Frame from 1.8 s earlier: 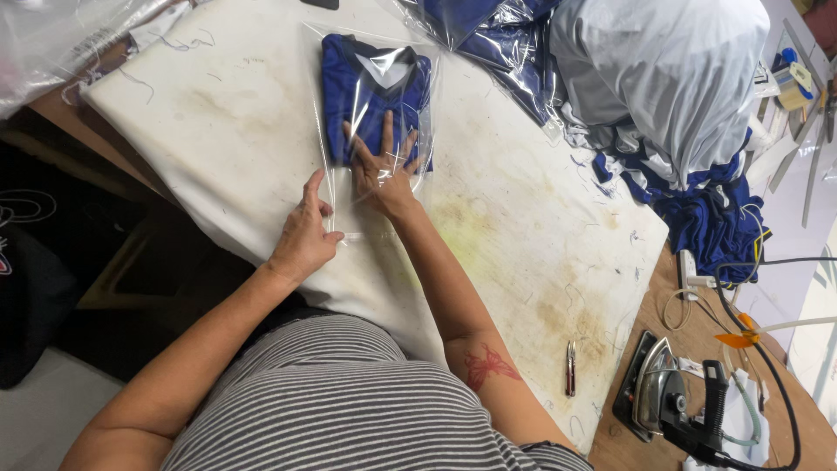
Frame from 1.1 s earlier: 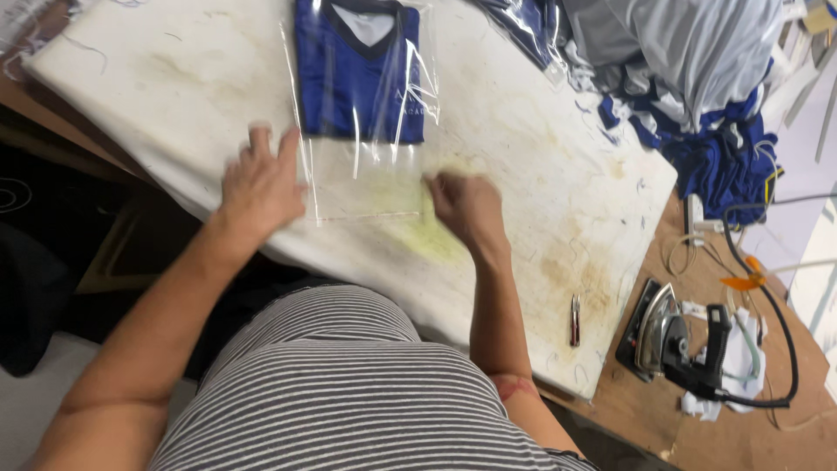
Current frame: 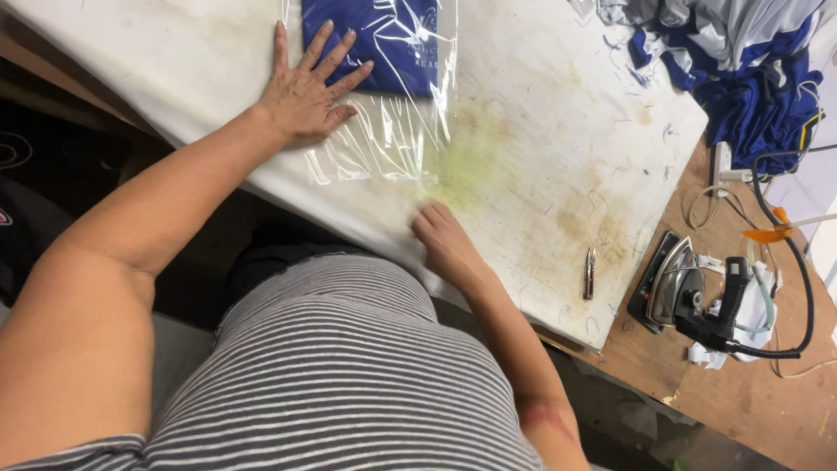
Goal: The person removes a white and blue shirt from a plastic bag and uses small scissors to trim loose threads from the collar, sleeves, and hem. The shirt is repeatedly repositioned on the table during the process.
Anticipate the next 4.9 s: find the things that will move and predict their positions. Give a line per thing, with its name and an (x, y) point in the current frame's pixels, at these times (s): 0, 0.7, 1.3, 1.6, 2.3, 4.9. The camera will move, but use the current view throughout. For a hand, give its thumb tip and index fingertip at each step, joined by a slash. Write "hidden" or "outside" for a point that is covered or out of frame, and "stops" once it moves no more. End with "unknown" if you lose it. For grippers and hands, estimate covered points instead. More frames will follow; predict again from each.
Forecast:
folded blue shirt in clear plastic bag: (373, 39) (375, 35) (378, 94) (378, 83) (377, 80) hidden
left hand: (364, 110)/(379, 61) (286, 138)/(307, 132) (286, 175)/(315, 165) (288, 136)/(311, 126) (313, 77)/(282, 68) unknown
right hand: (431, 239)/(420, 232) (453, 158)/(435, 126) (434, 213)/(430, 187) (433, 182)/(424, 171) (445, 127)/(457, 137) (493, 166)/(496, 158)

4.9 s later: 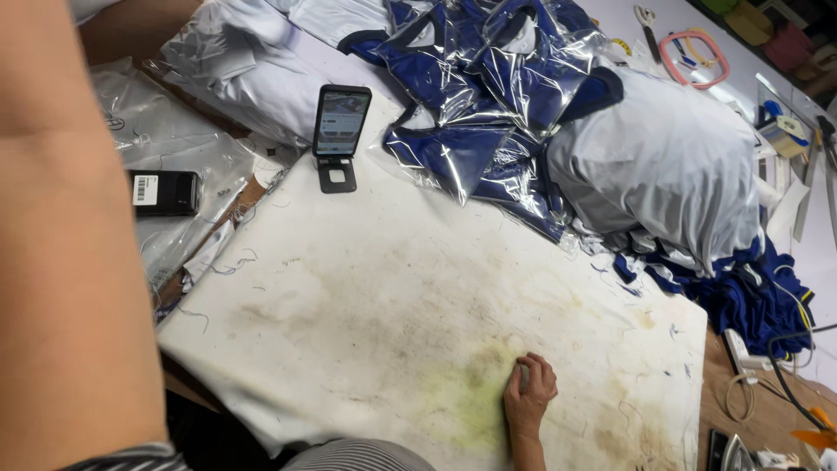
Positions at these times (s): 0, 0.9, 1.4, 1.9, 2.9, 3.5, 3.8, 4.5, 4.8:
white shirt with blue trim: hidden (491, 371) (481, 397) (467, 385) (500, 389) (474, 398) stops
small thread scissors: hidden hidden (630, 432) (542, 350) (444, 324) (439, 310) (418, 332) stops
right hand: (518, 369)/(520, 361) (655, 400)/(639, 405) (633, 451)/(642, 430) (525, 363)/(535, 357) (425, 348)/(431, 335) (429, 334)/(434, 325) (428, 351)/(418, 361) (427, 351)/(437, 375) (424, 348)/(435, 372)

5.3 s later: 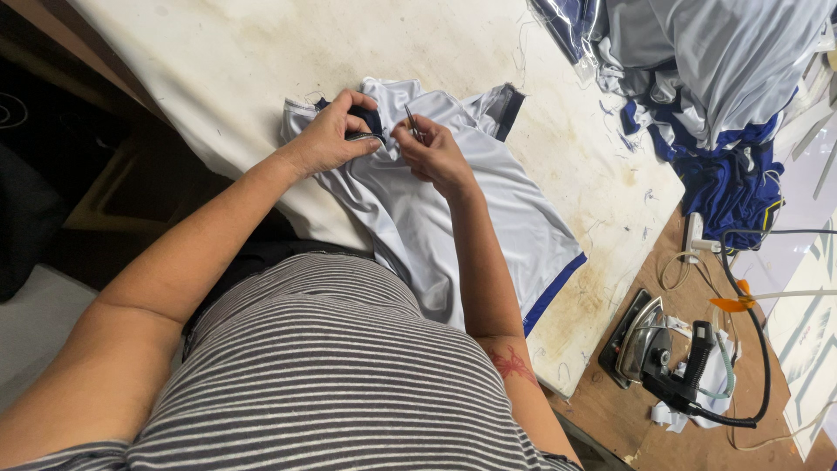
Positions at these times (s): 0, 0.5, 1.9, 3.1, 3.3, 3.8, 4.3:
white shirt with blue trim: (434, 209) (437, 205) (448, 208) (462, 213) stops
small thread scissors: (413, 126) (507, 106) (426, 141) (400, 151) (402, 147) (408, 144) (398, 149)
left hand: (379, 145)/(375, 111) (376, 151)/(366, 121) (379, 148)/(367, 111) (375, 137)/(367, 118) (376, 138)/(369, 118) (380, 140)/(381, 129) (380, 144)/(385, 137)
right hand: (400, 130)/(399, 138) (492, 95)/(485, 106) (407, 143)/(406, 147) (395, 147)/(398, 164) (397, 148)/(400, 163) (403, 144)/(403, 155) (394, 145)/(396, 154)

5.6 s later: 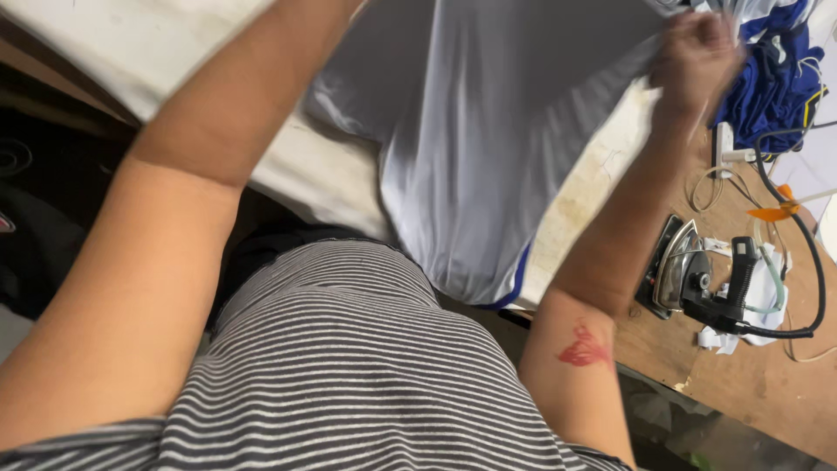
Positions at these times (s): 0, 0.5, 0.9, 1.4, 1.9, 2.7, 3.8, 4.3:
white shirt with blue trim: (477, 131) (406, 93) (404, 100) (394, 128) (409, 115) (422, 111) (395, 128) (422, 113)
small thread scissors: hidden (543, 178) (471, 177) (408, 115) (384, 65) (365, 78) (396, 84) (379, 100)
right hand: (668, 23)/(664, 29) (514, 180)/(515, 174) (459, 177)/(468, 170) (392, 112)/(393, 114) (357, 66)/(358, 70) (362, 75)/(366, 87) (373, 70)/(375, 81) (376, 103)/(379, 117)

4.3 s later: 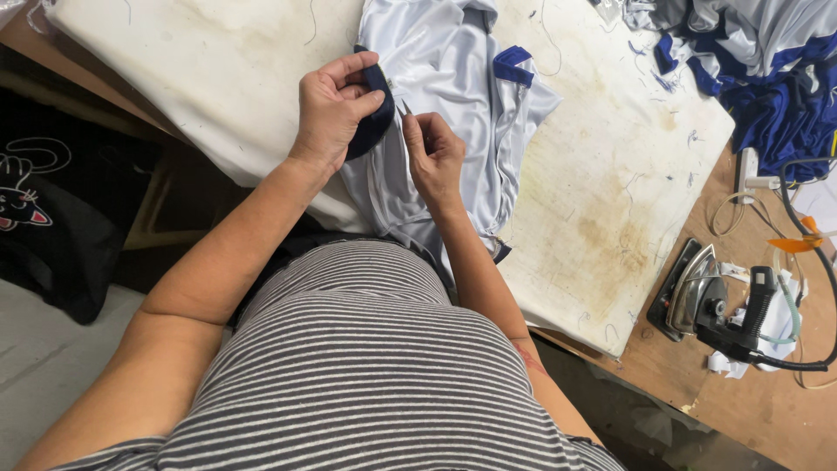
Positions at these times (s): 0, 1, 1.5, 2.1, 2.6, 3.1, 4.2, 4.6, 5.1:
white shirt with blue trim: (451, 131) (456, 131) (433, 136) (494, 67) (480, 75) (490, 122) (508, 115) (505, 116) (512, 116)
small thread scissors: (409, 115) (405, 110) (515, 84) (611, 219) (518, 81) (401, 115) (450, 148) (434, 134) (451, 146)
left hand: (381, 92)/(378, 56) (382, 95)/(381, 54) (379, 95)/(372, 34) (347, 86)/outside (351, 100)/(338, 27) (361, 144)/(341, 54) (410, 113)/(408, 119) (419, 113)/(409, 121) (408, 115)/(413, 102)
right hand: (407, 119)/(408, 132) (407, 111)/(405, 128) (483, 86)/(510, 79) (580, 216)/(610, 208) (514, 80)/(523, 79) (381, 106)/(388, 97) (427, 159)/(441, 134) (426, 142)/(447, 140) (420, 140)/(447, 119)

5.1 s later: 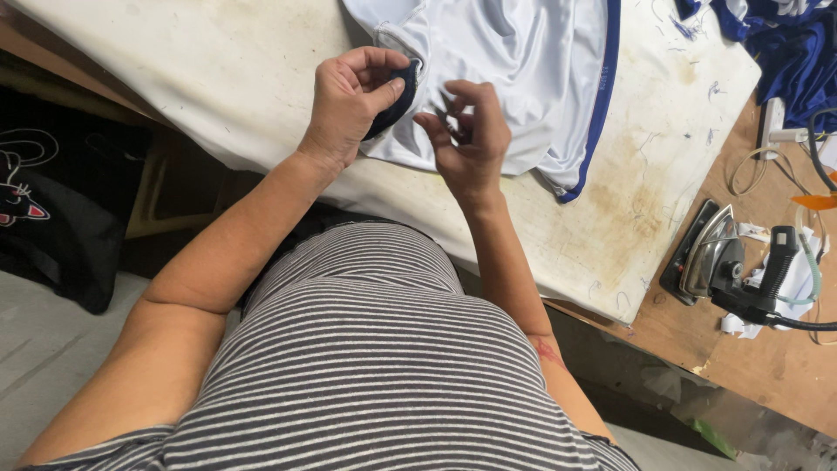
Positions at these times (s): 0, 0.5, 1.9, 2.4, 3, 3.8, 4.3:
white shirt with blue trim: (517, 79) (511, 73) (475, 82) (463, 152) (455, 143) (546, 106) (493, 164)
small thread scissors: (451, 115) (449, 58) hidden (637, 255) (488, 89) outside (532, 157)
left hand: (404, 83)/(409, 68) (402, 87)/(396, 77) (283, 52)/(228, 8) (305, 73)/(293, 37) (325, 159)/(274, 118) (398, 53)/(387, 28) (384, 116)/(393, 101)
right hand: (418, 111)/(446, 86) (418, 64)/(422, 64) (569, 127)/(605, 134) (623, 247)/(644, 255) (478, 81)/(483, 72) outside (521, 146)/(524, 150)

